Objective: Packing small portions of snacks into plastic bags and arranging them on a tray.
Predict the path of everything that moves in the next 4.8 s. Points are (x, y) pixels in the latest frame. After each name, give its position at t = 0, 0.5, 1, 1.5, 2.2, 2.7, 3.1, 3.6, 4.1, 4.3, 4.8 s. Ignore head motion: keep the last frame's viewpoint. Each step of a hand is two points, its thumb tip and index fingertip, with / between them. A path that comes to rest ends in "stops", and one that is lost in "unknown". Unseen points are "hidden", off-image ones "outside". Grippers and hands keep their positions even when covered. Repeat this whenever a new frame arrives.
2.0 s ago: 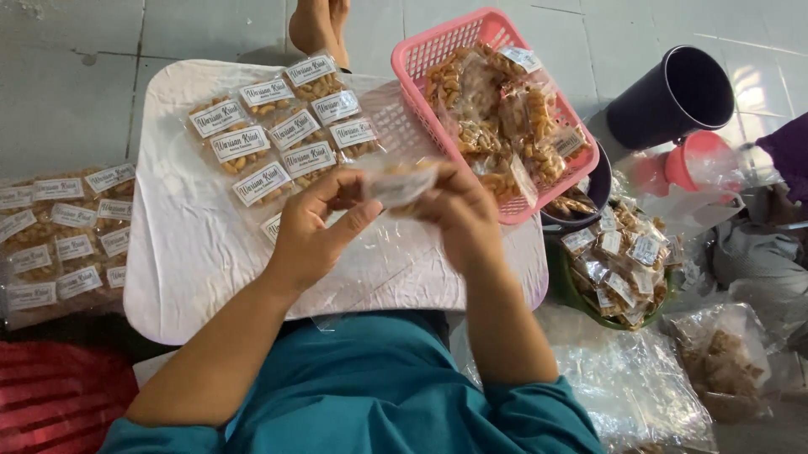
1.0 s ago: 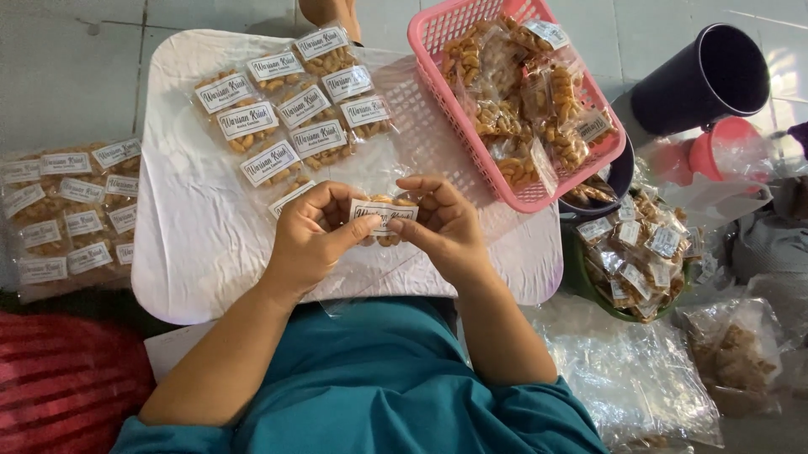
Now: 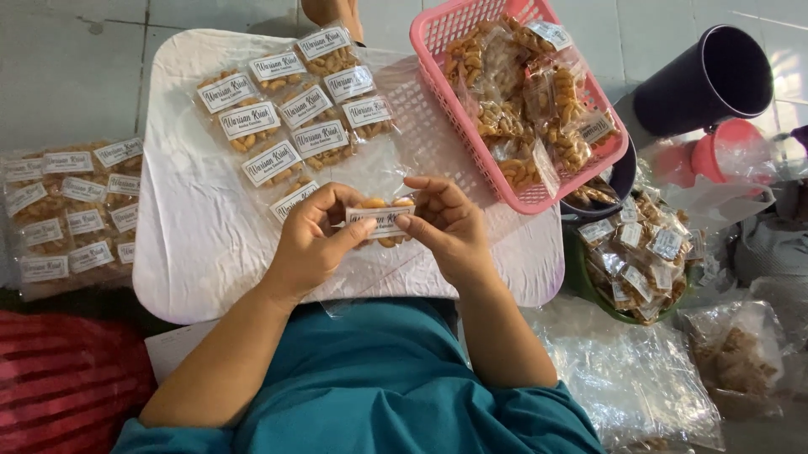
small labeled snack packet: (380, 221) (380, 227) (387, 226) (387, 236) (413, 233) (427, 262) (400, 224) (355, 183) (341, 175) hidden hidden
left hand: (372, 222)/(364, 208) (374, 217)/(380, 205) (382, 233)/(386, 199) (385, 239)/(380, 211) (385, 221)/(391, 217) (385, 235)/(390, 205) (389, 230)/(393, 201) (391, 228)/(396, 195) (393, 235)/(399, 195) (373, 207)/(376, 165) (361, 208)/(359, 158)
right hand: (392, 222)/(405, 180) (401, 214)/(409, 182) (396, 239)/(411, 227) (408, 225)/(418, 202) (420, 253)/(410, 248) (431, 275)/(425, 274) (391, 252)/(389, 237) (366, 237)/(365, 207) (354, 241)/(343, 197) (348, 245)/(346, 206) (354, 237)/(346, 193)

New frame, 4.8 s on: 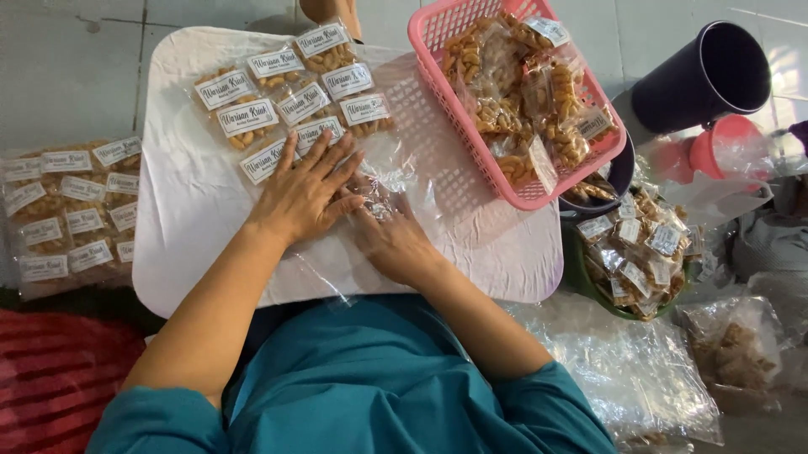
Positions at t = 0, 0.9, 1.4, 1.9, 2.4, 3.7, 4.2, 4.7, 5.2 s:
small labeled snack packet: hidden hidden (483, 48) (419, 144) (385, 202) (383, 223) stops
left hand: (364, 204)/(362, 153) (381, 198)/(368, 145) (391, 175)/(378, 120) (388, 151)/(392, 154) (389, 223)/(373, 193) (388, 227)/(381, 215) (390, 222)/(383, 217) (395, 224)/(389, 211) (397, 252)/(380, 211)
right hand: (357, 234)/(348, 189) (486, 145)/(486, 137) (469, 75)/(494, 33) (435, 137)/(428, 149) (387, 219)/(399, 203) (394, 230)/(398, 201) (385, 240)/(402, 211) (383, 231)/(398, 206) (386, 237)/(408, 212)

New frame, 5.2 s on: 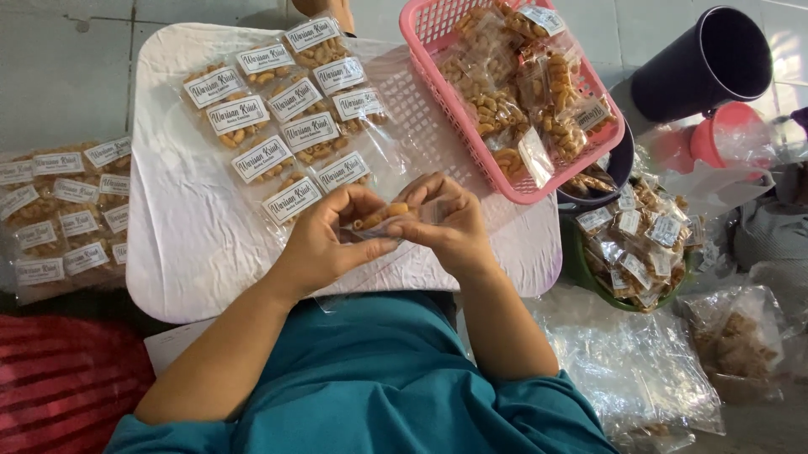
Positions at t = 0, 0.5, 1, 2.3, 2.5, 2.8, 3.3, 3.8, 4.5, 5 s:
small labeled snack packet: (383, 222) (384, 225) (386, 225) (380, 208) (382, 206) (382, 217) (388, 224) (380, 229) (375, 238) (368, 241)
left hand: (396, 246)/(379, 206) (395, 248)/(383, 210) (393, 253)/(379, 215) (386, 231)/(376, 208) (387, 234)/(367, 198) (383, 232)/(372, 212) (391, 239)/(381, 213) (399, 258)/(392, 231) (375, 208)/(387, 228) (353, 204)/(358, 225)
right hand: (385, 231)/(406, 207) (401, 230)/(412, 213) (407, 226)/(412, 205) (414, 196)/(433, 150) (393, 216)/(410, 168) (404, 205)/(410, 166) (405, 210)/(413, 176) (397, 202)/(394, 183) (388, 213)/(378, 202) (387, 221)/(369, 211)

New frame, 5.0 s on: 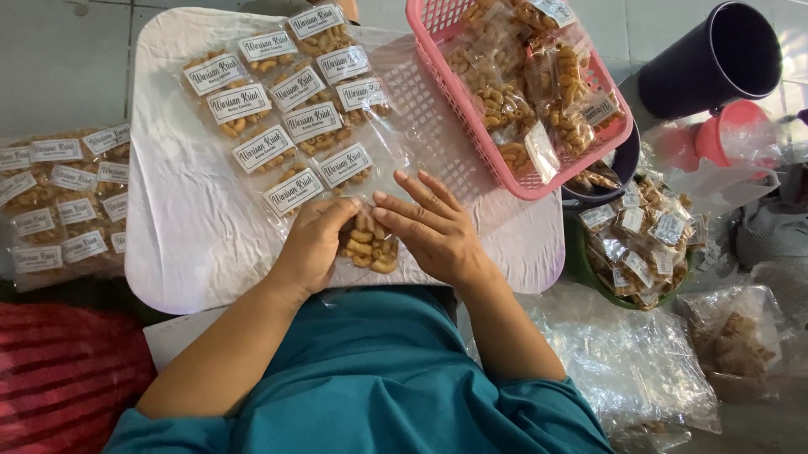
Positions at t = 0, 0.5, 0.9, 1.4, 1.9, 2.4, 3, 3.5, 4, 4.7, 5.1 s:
small labeled snack packet: (370, 240) (367, 238) (366, 231) (412, 193) (394, 208) (401, 228) (409, 261) (426, 258) (443, 239) (421, 199) (403, 166)
left hand: (355, 202)/(360, 223) (357, 198)/(358, 223) (353, 190)/(362, 218) (385, 212)/(375, 196) (382, 216)/(377, 196) (398, 231)/(376, 174) (408, 252)/(402, 195) (419, 235)/(407, 183) (406, 213)/(413, 189) (407, 198)/(415, 182) (410, 202)/(417, 181)
right hand: (390, 220)/(372, 209) (386, 278)/(374, 217) (389, 247)/(378, 231) (424, 205)/(422, 203) (434, 213)/(415, 195) (416, 234)/(428, 201) (431, 274)/(415, 264) (443, 267)/(435, 251) (448, 246)/(445, 242) (427, 225)/(418, 215) (387, 221)/(398, 199)

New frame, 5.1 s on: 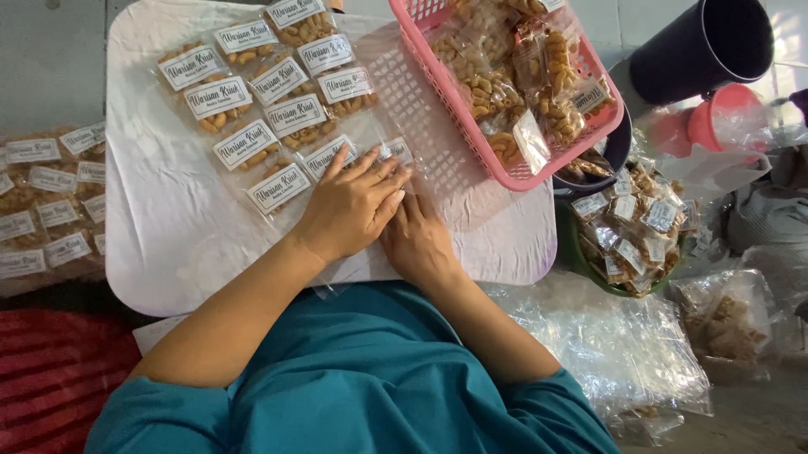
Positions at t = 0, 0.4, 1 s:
small labeled snack packet: (391, 158) (375, 136) hidden
left hand: (400, 195)/(406, 173) (402, 197)/(409, 173) (406, 170)/(393, 127)
right hand: (376, 215)/(387, 192) (369, 196)/(371, 160) (368, 196)/(370, 157)

